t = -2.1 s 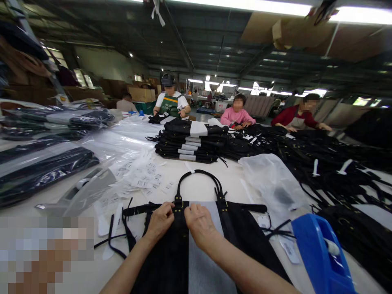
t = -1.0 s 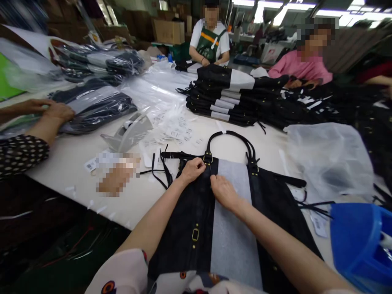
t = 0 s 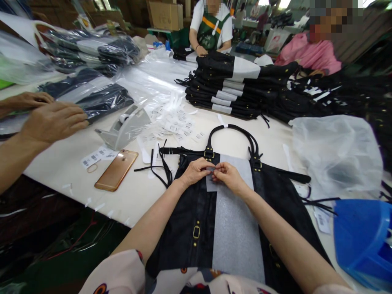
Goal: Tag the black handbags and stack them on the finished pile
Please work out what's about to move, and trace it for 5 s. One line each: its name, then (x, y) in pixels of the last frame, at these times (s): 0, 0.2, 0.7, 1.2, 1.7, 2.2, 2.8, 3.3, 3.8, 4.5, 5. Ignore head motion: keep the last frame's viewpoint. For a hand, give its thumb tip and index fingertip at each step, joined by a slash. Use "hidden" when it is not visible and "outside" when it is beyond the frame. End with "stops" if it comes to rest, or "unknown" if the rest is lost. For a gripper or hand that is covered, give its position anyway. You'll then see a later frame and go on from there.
grey paper hang tag: (212, 182) (209, 181) (210, 183) (211, 184) (212, 173) (211, 171) (210, 173) stops
left hand: (211, 171)/(215, 167) (211, 170)/(215, 167) (211, 169)/(214, 169) (211, 169)/(213, 169) (205, 170)/(209, 158) (206, 164)/(203, 160) (207, 167)/(208, 168) stops
right hand: (213, 172)/(216, 169) (213, 170)/(216, 168) (213, 171)/(213, 169) (214, 168)/(213, 170) (218, 166)/(217, 167) (212, 163)/(210, 164) (211, 164)/(210, 166) (211, 164)/(210, 166) (210, 165)/(209, 167) stops

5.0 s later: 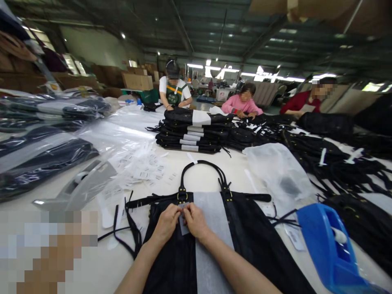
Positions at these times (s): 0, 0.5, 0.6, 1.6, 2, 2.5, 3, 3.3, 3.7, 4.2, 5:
grey paper hang tag: (184, 221) (184, 223) (184, 222) (184, 224) (184, 224) (185, 223) (188, 218) (186, 213) (184, 213) (183, 210) (179, 235)
left hand: (179, 211)/(182, 215) (179, 210)/(181, 217) (179, 210)/(181, 216) (180, 209)/(182, 213) (179, 210)/(182, 214) (180, 209)/(182, 213) (179, 213)/(181, 211) (179, 214)/(180, 212) (171, 222)/(179, 215) (174, 220)/(176, 218) (186, 224)/(187, 210)
right hand: (185, 209)/(184, 213) (184, 209)/(183, 213) (184, 209)/(183, 213) (185, 209)/(182, 211) (184, 208)/(182, 212) (184, 208)/(182, 209) (191, 239)/(191, 220) (192, 234)/(190, 229) (186, 242)/(186, 237) (187, 231)/(185, 229) (186, 270)/(185, 266)

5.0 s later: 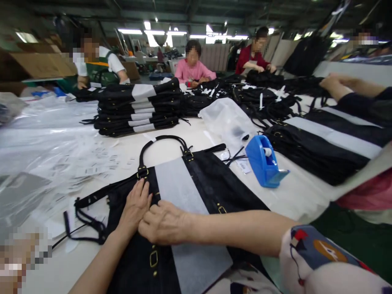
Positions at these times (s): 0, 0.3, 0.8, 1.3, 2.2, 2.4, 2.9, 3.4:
grey paper hang tag: (145, 207) (145, 216) stops
white tag in clear plastic sleeve: (244, 166) (244, 166) (244, 165) (224, 164) (161, 192) (163, 193) (170, 194) (171, 196)
left hand: (150, 195)/(149, 184) (151, 194)/(150, 182) (151, 194)/(148, 183) (149, 196)/(157, 184) (146, 196)/(150, 188) (142, 195)/(147, 194) (146, 198)/(148, 196) (142, 198)/(151, 196)
right hand: (145, 226)/(147, 224) (236, 161)/(239, 162) (251, 169)/(248, 169) (226, 165)/(225, 167) (154, 195)/(156, 195) (157, 194)/(159, 195) (165, 195)/(168, 195) (165, 197)/(168, 197)

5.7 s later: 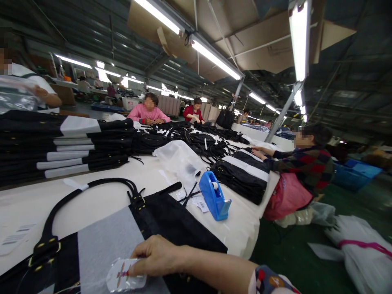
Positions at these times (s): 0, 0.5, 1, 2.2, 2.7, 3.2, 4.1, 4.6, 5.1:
white tag in clear plastic sleeve: (126, 275) (138, 262) (138, 262) (138, 262) hidden hidden hidden hidden hidden

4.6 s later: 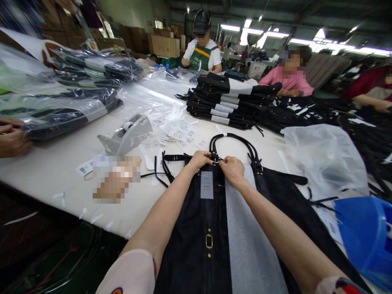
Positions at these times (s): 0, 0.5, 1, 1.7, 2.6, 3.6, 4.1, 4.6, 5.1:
white tag in clear plastic sleeve: hidden hidden hidden (240, 179) (233, 186) (224, 178) (223, 178) (217, 170) (214, 168)
left hand: (214, 163)/(217, 157) (214, 164)/(217, 158) (213, 160)/(214, 156) (208, 160)/(214, 155) (206, 157)/(207, 156) (206, 157)/(207, 152) (207, 155)/(207, 157) (204, 154)/(202, 154) (207, 162)/(204, 160)
right hand: (222, 162)/(222, 163) (221, 160)/(221, 163) (217, 160)/(218, 163) (213, 158)/(213, 160) (214, 160)/(212, 159) (208, 156)/(206, 156) (209, 155)/(208, 156) (216, 172)/(219, 163) (216, 167)/(213, 165)

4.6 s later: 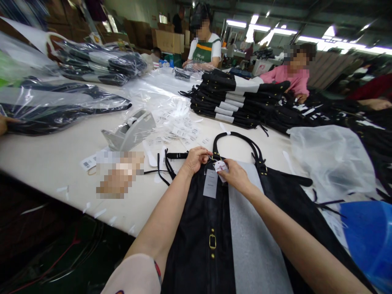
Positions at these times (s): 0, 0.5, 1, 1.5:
white tag in clear plastic sleeve: (221, 169) (219, 166) (217, 165) (213, 166)
left hand: (208, 152)/(206, 153) (212, 161)/(208, 158) (219, 179)/(219, 171) (223, 182)/(217, 165)
right hand: (220, 171)/(223, 162) (220, 166)/(218, 164) (216, 169)/(218, 165) (217, 161)/(212, 167)

